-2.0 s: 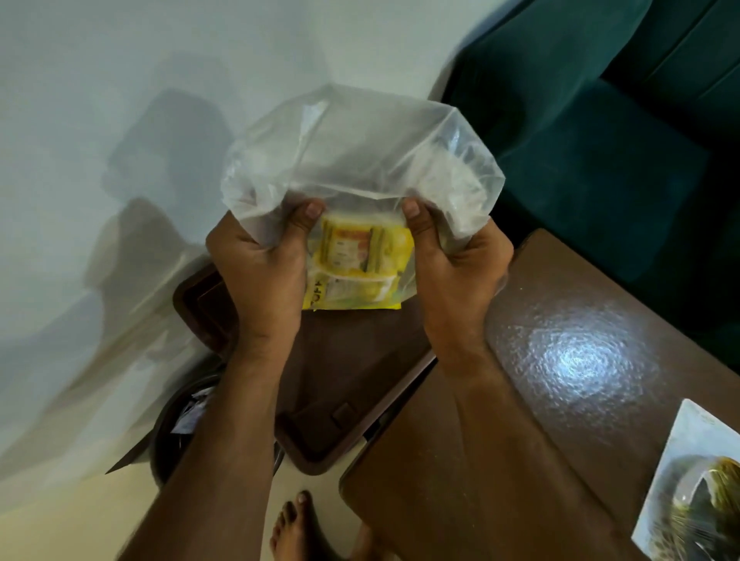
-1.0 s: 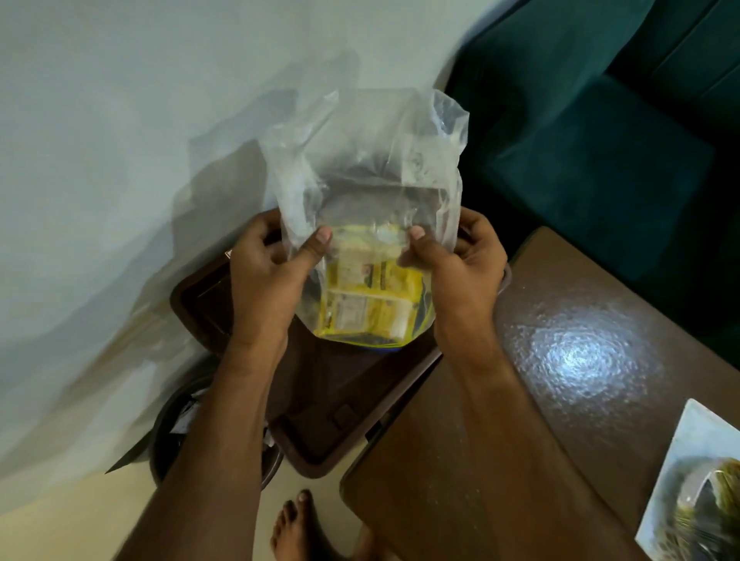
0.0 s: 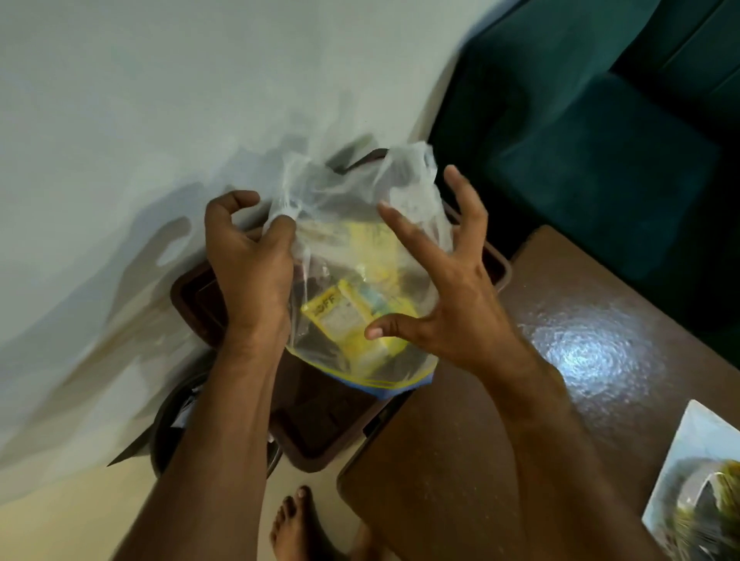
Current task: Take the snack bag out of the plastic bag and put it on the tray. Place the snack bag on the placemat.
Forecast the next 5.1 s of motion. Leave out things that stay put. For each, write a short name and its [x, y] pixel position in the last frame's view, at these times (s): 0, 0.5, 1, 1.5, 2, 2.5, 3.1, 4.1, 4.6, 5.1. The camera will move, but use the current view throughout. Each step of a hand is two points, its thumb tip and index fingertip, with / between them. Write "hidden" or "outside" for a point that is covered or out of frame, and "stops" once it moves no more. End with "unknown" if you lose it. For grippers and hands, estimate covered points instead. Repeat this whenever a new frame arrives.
clear plastic zip bag: [361, 264] [362, 286] [230, 312] [79, 387] [180, 429] [207, 433] [173, 440] [209, 409] stops
yellow Zoff soya chunks snack bag: [361, 325] [361, 325] [361, 325] [361, 325] [361, 325] [361, 325] [361, 325] [356, 314] [406, 284] [397, 299]
left hand: [283, 220]/[257, 197] [345, 337]/[310, 274] [226, 287]/[232, 283] [78, 375]/[90, 367] [172, 423]/[162, 425] [192, 441]/[195, 444] [166, 420]/[158, 400] [322, 297]/[314, 281] [338, 267]/[342, 259] [387, 284]/[383, 277]
right hand: [363, 319]/[395, 207] [409, 275]/[425, 267] [249, 349]/[249, 289] [119, 433]/[109, 364] [209, 436]/[210, 411] [219, 469]/[224, 446] [158, 466]/[184, 393] [323, 344]/[368, 281] [385, 313]/[417, 264] [397, 289]/[397, 276]

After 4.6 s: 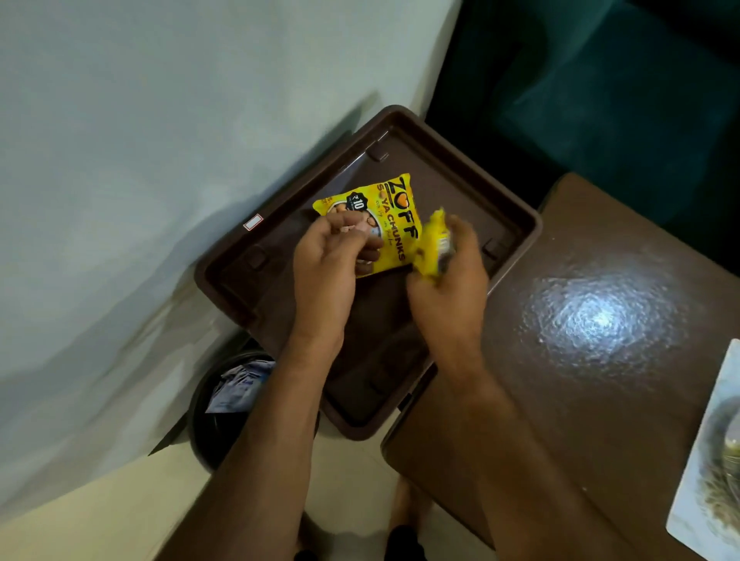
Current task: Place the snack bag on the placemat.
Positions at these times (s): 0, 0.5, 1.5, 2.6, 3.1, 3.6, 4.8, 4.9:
yellow Zoff soya chunks snack bag: [432, 245] [424, 261] [348, 280] [291, 269] [310, 267] [379, 274] outside outside
yellow Zoff soya chunks snack bag: [372, 226] [372, 226] [371, 217] [414, 248] [437, 250] [511, 242] outside outside
left hand: [363, 232]/[366, 224] [416, 245]/[411, 238] [297, 230]/[309, 235] [230, 251]/[245, 259] [252, 241]/[269, 250] [368, 251]/[355, 242] outside outside
right hand: [416, 276]/[444, 222] [428, 249]/[425, 236] [426, 218]/[425, 243] [440, 236]/[441, 227] [425, 274]/[426, 243] [515, 284]/[518, 236] outside outside

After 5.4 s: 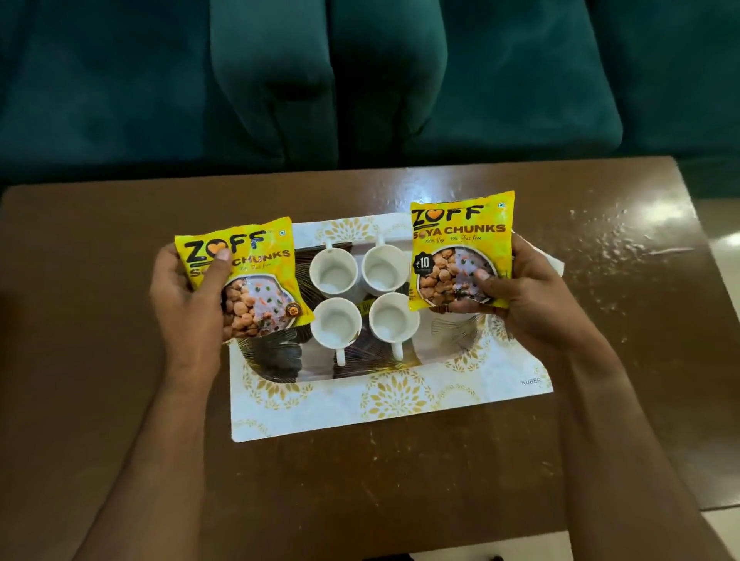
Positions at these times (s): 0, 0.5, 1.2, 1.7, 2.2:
yellow Zoff soya chunks snack bag: [246, 280] [248, 298] [273, 308] stops
yellow Zoff soya chunks snack bag: [461, 254] [462, 258] [448, 283] [441, 283] [439, 285]
left hand: [226, 248]/[209, 240] [228, 270]/[219, 265] [260, 287]/[247, 282] [263, 295]/[248, 298] [295, 304]/[258, 267]
right hand: [473, 279]/[468, 236] [474, 282]/[469, 241] [455, 282]/[453, 265] [447, 273]/[472, 268] [426, 290]/[433, 254]

